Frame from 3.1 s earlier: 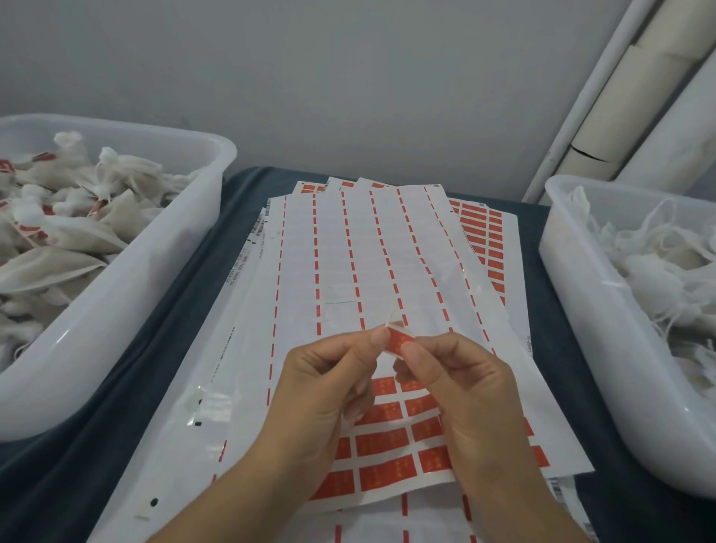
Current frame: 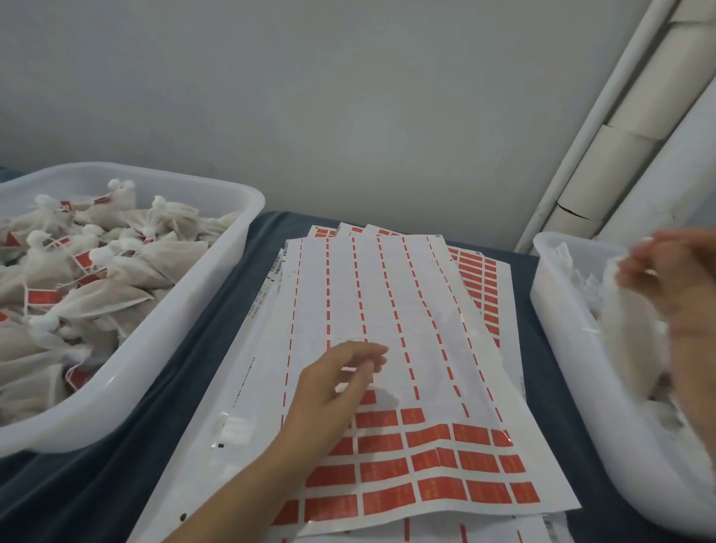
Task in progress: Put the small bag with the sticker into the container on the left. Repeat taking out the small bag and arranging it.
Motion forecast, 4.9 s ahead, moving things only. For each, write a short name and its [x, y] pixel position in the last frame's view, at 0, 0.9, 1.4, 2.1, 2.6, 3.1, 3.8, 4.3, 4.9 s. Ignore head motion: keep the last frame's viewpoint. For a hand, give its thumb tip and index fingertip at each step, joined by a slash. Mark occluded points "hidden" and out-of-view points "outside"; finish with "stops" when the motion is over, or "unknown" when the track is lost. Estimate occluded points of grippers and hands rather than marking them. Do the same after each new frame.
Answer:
small white drawstring bag: [630, 330] [365, 414] [386, 397] [377, 383] [412, 435] [395, 418] [392, 416] [395, 399] [363, 387]
left hand: [375, 358]/[391, 353] [406, 368]/[403, 372] [365, 341]/[383, 405] [379, 363]/[364, 410] [416, 417]/[420, 424] [404, 388]/[419, 387] [376, 356]/[373, 325] [389, 368]/[395, 383] [297, 301]/[315, 321]
right hand: [695, 232]/[656, 227] [441, 354]/[430, 345] [484, 358]/[464, 342] [424, 360]/[416, 357] [396, 371]/[401, 362] [400, 377]/[380, 375] [391, 385]/[365, 384] [398, 377]/[378, 364] [414, 361]/[406, 337]

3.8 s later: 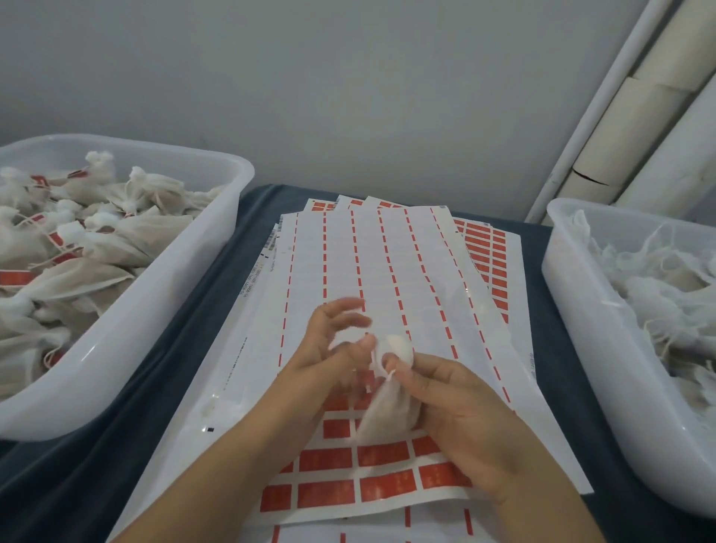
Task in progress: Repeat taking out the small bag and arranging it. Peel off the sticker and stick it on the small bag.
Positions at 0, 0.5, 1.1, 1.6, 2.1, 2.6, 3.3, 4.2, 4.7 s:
white sheet of red stickers: [389, 325] [389, 325] [389, 325] [387, 335] [384, 328] [382, 334] [370, 336] [393, 329] [401, 328]
small white drawstring bag: [390, 397] [393, 381] [358, 368] [273, 365] [273, 364] [272, 364] [276, 370] [280, 364] [285, 360]
red sticker: [395, 399] [395, 399] [395, 399] [395, 399] [395, 399] [395, 399] [395, 399] [395, 399] [378, 367]
left hand: [372, 335]/[369, 301] [386, 348]/[393, 364] [282, 276]/[303, 298] [392, 384]/[383, 350] [394, 397]/[380, 339] [393, 398]/[379, 339] [399, 396]/[389, 334] [400, 378]/[400, 349] [393, 383]/[373, 389]
right hand: [389, 365]/[362, 365] [396, 356]/[375, 343] [414, 340]/[406, 314] [454, 351]/[487, 319] [411, 365]/[446, 346] [442, 336]/[480, 309] [393, 374]/[425, 360] [413, 367]/[430, 345] [420, 363]/[438, 345]

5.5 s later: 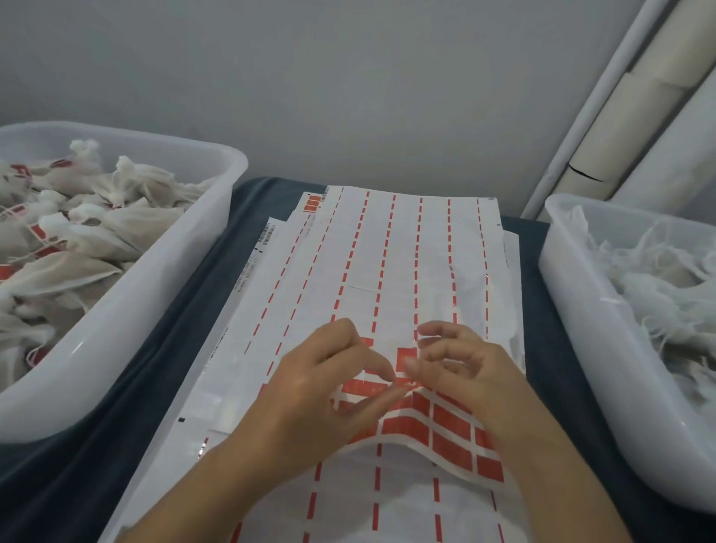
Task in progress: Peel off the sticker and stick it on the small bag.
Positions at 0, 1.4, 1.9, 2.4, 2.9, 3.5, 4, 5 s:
small white drawstring bag: hidden [327, 404] [329, 413] [333, 417] [329, 408] [337, 374] [339, 393] [343, 434]
red sticker: [403, 359] [401, 353] [396, 367] [398, 366] [380, 344] [398, 350] [400, 365] [388, 345]
left hand: [408, 394]/[395, 373] [378, 345]/[382, 354] [382, 361]/[388, 373] [393, 358]/[395, 372] [373, 346]/[382, 352] [415, 367]/[390, 306] [394, 369]/[394, 344] [375, 347]/[387, 362]
right hand: [409, 361]/[401, 358] [428, 359]/[398, 347] [406, 363]/[397, 356] [401, 365]/[395, 357] [422, 351]/[405, 308] [416, 347]/[394, 345] [412, 351]/[413, 350] [403, 363]/[383, 339]

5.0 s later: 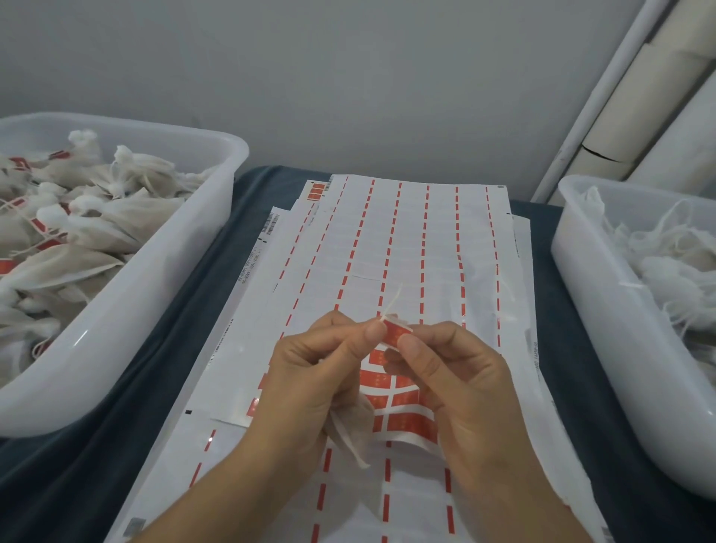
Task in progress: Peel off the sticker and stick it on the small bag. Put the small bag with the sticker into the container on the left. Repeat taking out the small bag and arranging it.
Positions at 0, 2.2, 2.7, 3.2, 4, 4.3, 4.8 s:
small white drawstring bag: [351, 423] [45, 228] stops
red sticker: [396, 334] outside stops
small white drawstring bag: hidden hidden hidden [422, 365] [383, 346] [398, 361] [404, 381]

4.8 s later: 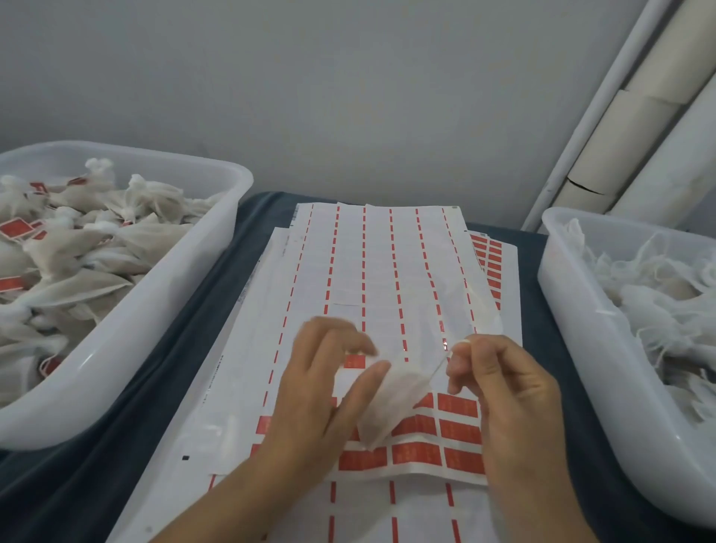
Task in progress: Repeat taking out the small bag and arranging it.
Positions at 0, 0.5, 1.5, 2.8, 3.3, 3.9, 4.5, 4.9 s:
small white drawstring bag: [392, 401] [326, 312] [416, 421] [421, 453] [432, 446] [416, 414] [391, 425] [213, 363]
left hand: [395, 356]/[396, 367] [327, 320]/[347, 328] [425, 403]/[434, 408] [388, 354]/[385, 367] [396, 376]/[394, 359] [400, 375]/[395, 366] [317, 318]/[335, 331] [330, 313]/[329, 301]
right hand: [482, 344]/[449, 356] [371, 386]/[368, 412] [406, 370]/[416, 335] [398, 401]/[374, 414] [391, 420]/[379, 426] [404, 382]/[391, 381] [379, 397]/[378, 349] [466, 353]/[490, 328]

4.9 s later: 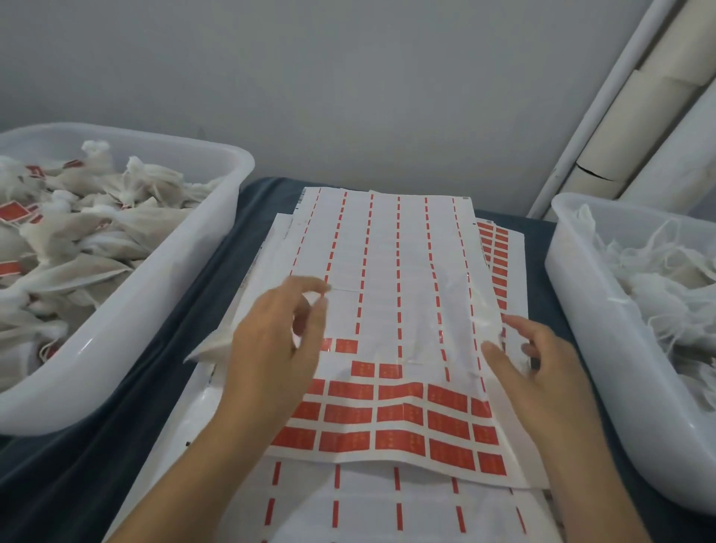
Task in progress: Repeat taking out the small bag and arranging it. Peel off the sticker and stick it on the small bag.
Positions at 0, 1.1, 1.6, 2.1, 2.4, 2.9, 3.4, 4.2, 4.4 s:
small white drawstring bag: [215, 347] [260, 372] [261, 374] [259, 392] [261, 393] [265, 388] [273, 386] [287, 381] [291, 382]
red sticker: [377, 369] [377, 369] [377, 369] [374, 371] [377, 367] [385, 365] [384, 342] [444, 275] [439, 279]
left hand: [334, 297]/[333, 285] [402, 380]/[394, 341] [393, 371]/[392, 341] [401, 372]/[399, 337] [402, 372]/[397, 347] [403, 371]/[398, 356] [399, 332]/[386, 332] [415, 384]/[406, 305] [412, 389]/[410, 313]
right hand: [472, 339]/[497, 314] [425, 361]/[478, 313] [397, 374]/[446, 316] [407, 368]/[429, 336] [409, 364]/[421, 324] [416, 364]/[433, 320] [421, 330]/[456, 296] [391, 371]/[427, 292] [386, 382]/[424, 295]

